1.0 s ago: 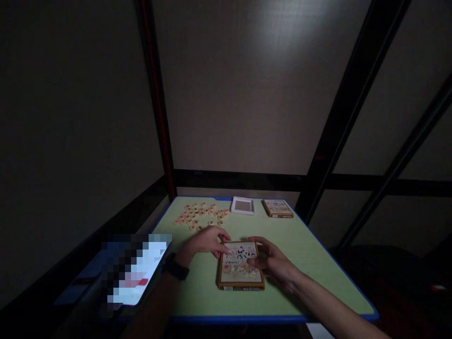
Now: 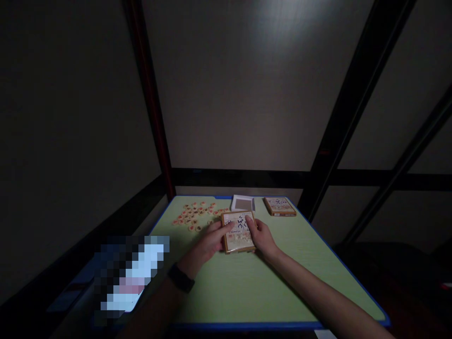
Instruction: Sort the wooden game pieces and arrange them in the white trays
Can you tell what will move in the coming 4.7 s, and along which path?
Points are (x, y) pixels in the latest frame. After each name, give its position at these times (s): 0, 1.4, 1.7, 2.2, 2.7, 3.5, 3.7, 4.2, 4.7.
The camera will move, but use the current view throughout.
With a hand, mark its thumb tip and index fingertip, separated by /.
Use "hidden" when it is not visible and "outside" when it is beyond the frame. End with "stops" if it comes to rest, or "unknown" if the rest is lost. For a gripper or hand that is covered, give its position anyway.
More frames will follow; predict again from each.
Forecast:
printed cardboard game box: (238, 232) (278, 235) (274, 235) (257, 223) (250, 206) stops
white cardboard tray: (243, 203) (243, 203) (243, 203) (239, 200) (245, 252) (248, 252) (248, 253) (245, 258) (245, 261)
left hand: (236, 226)/(237, 222) (239, 216)/(245, 215) (237, 213)/(245, 215) (233, 218)/(244, 216) (236, 272)/(246, 276) (224, 224)/(225, 215) (220, 218)/(221, 210) (227, 214)/(230, 207) (221, 216)/(225, 212)
right hand: (245, 216)/(242, 225) (283, 232)/(287, 239) (282, 237)/(288, 235) (261, 235)/(258, 221) (252, 213)/(248, 208) (253, 233)/(250, 239) (253, 234)/(250, 239) (249, 236)/(244, 239) (247, 238)/(244, 244)

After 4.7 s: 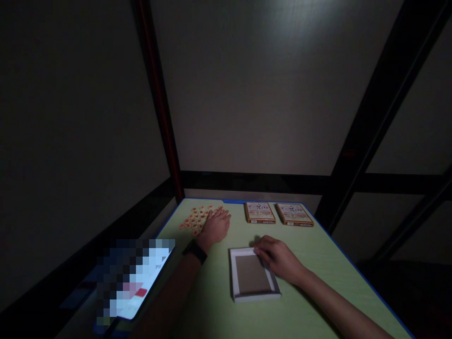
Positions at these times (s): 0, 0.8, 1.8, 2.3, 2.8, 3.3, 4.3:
pile of round wooden game pieces: (200, 219) (205, 217) (207, 222) (208, 221) (209, 219) (211, 223) (203, 225)
left hand: (228, 222)/(233, 217) (215, 225)/(208, 217) (205, 228)/(197, 217) (205, 225)/(196, 218) (208, 225)/(203, 216) (206, 224)/(202, 216) (231, 253)/(234, 256)
right hand: (255, 249)/(252, 255) (209, 204)/(209, 204) (189, 216)/(187, 220) (196, 213)/(196, 217) unknown

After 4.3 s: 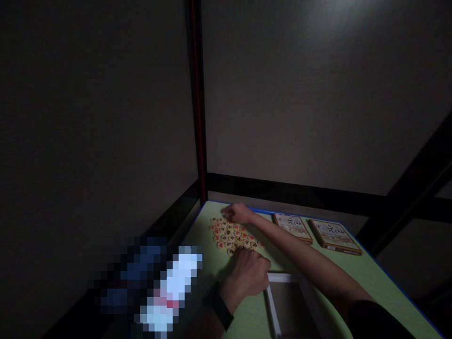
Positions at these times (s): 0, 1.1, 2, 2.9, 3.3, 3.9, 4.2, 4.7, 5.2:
round wooden game piece: hidden hidden hidden (290, 254) (290, 261) (287, 261) (282, 257) (279, 250) (279, 254)
round wooden game piece: hidden hidden hidden (285, 265) (285, 265) (285, 265) (283, 264) (280, 259) (276, 256)
left hand: (262, 272)/(264, 275) (261, 270)/(264, 273) (259, 266)/(262, 269) (257, 256)/(263, 255) (262, 254)/(267, 256) (265, 256)/(269, 259) (265, 254)/(269, 256) (277, 249)/(276, 250) (271, 253)/(272, 243)
right hand: (228, 218)/(224, 219) (232, 229)/(227, 230) (232, 226)/(226, 224) (299, 262)/(284, 254) (294, 269)/(284, 264) (290, 271)/(280, 263) (283, 267)/(277, 259) (277, 255)/(275, 248) (277, 258)/(273, 250)

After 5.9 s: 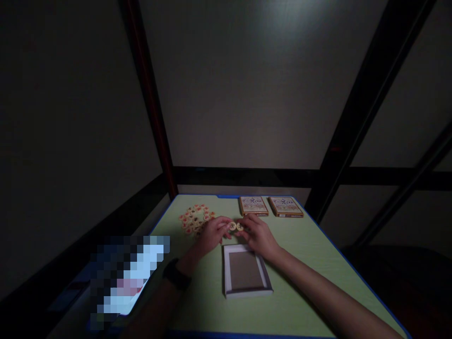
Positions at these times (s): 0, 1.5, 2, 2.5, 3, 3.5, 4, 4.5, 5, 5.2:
round wooden game piece: (239, 226) (236, 227) (236, 229) (237, 231) (238, 233) (237, 238) (229, 252) stops
round wooden game piece: (232, 226) hidden hidden (226, 253) (227, 249) (229, 250) hidden hidden hidden hidden
left hand: (232, 226)/(232, 225) (234, 225)/(233, 224) (227, 224)/(227, 225) (223, 240)/(228, 242) (231, 256)/(231, 246) (229, 257)/(230, 249) (227, 253)/(229, 249) stops
right hand: (237, 231)/(235, 225) (240, 230)/(231, 224) (236, 239)/(230, 236) (230, 256)/(225, 253) (235, 238)/(237, 235) (236, 244)/(235, 242) (228, 260)/(227, 252) (230, 258)/(226, 250) (236, 256)/(224, 248) (236, 256)/(225, 247)

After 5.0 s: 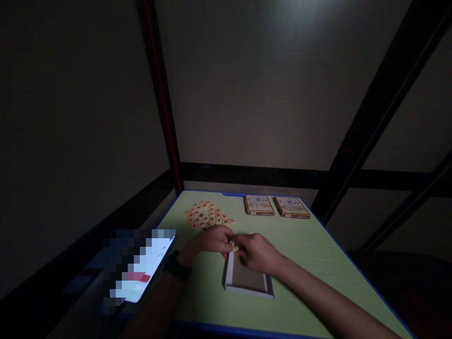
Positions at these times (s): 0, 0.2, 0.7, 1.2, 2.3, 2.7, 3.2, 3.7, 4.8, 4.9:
left hand: (231, 253)/(232, 248) (230, 252)/(232, 248) (234, 252)/(233, 248) (230, 251)/(232, 249) (229, 252)/(233, 248) (233, 249)/(233, 245) (214, 220)/(214, 222) (189, 225)/(190, 218) (195, 212)/(197, 209) (195, 213)/(198, 211)
right hand: (241, 253)/(229, 244) (241, 253)/(230, 244) (239, 252)/(230, 246) (240, 252)/(231, 247) (237, 254)/(231, 245) (249, 231)/(249, 235) (258, 228)/(263, 230) (256, 226)/(259, 231) stops

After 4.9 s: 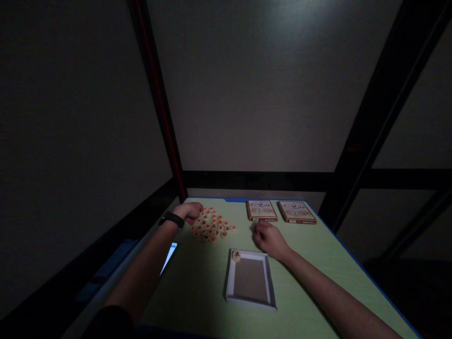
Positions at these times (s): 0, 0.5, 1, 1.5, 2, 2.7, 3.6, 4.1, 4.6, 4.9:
left hand: (198, 221)/(201, 219) (211, 209)/(215, 204) (214, 212)/(214, 214) (207, 210)/(209, 212) unknown
right hand: (258, 235)/(259, 240) (258, 235)/(259, 241) (257, 235)/(259, 241) (257, 234)/(259, 240) (256, 233)/(258, 240) (256, 233)/(257, 240) (255, 233)/(257, 240) (255, 233)/(259, 240) (251, 231)/(247, 216) (254, 227)/(250, 214)

